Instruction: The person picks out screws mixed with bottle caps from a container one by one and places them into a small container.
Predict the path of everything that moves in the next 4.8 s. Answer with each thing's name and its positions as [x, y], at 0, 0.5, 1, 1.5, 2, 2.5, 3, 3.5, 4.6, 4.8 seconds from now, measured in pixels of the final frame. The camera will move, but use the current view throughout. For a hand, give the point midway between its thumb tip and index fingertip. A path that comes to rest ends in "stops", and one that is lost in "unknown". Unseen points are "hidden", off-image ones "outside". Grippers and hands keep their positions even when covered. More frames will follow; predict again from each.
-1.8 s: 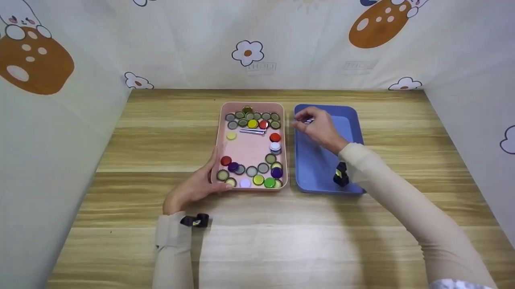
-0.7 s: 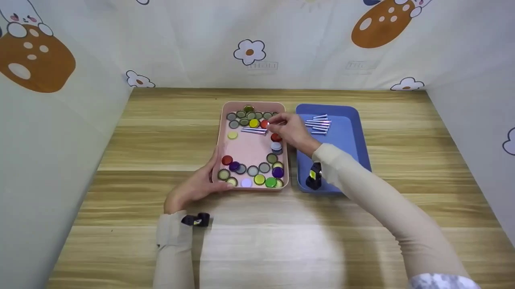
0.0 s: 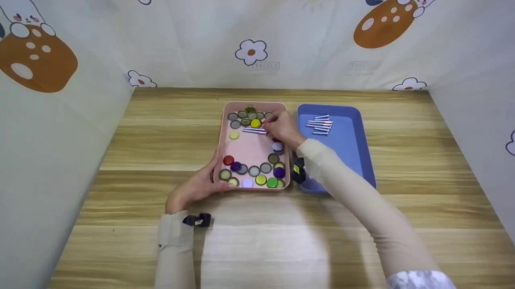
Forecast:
long silver screw: [255, 132] [255, 132] [255, 134] [256, 135] [256, 133] [256, 134] [259, 129] [280, 125] [315, 130] [316, 134]
right hand: [260, 128] [262, 137] [265, 139] [266, 141] [262, 138] [263, 135] [269, 130] [288, 125] [324, 132] [325, 135]

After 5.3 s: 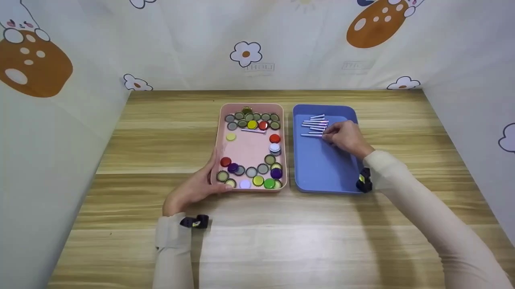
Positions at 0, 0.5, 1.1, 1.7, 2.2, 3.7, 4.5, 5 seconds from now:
right hand: [321, 139] [322, 141] [321, 139] [316, 129] [310, 123] [264, 128] [255, 133] [255, 134]

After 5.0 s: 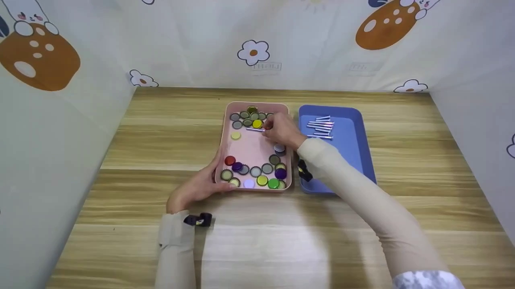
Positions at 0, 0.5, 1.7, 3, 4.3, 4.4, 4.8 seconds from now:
long silver screw: [257, 130] [258, 130] [258, 130] [264, 133] [289, 128] [293, 128] [305, 129]
right hand: [260, 133] [261, 135] [266, 134] [270, 135] [299, 131] [302, 131] [314, 133]

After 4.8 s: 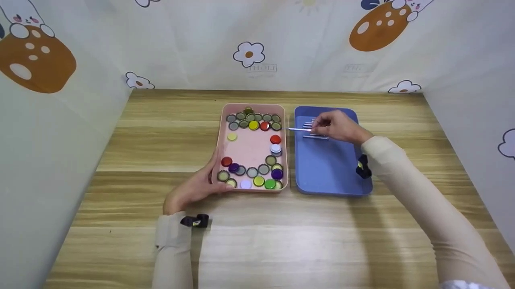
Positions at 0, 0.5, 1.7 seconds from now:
long silver screw: [301, 129] [310, 134] [316, 141]
right hand: [310, 133] [319, 138] [325, 144]

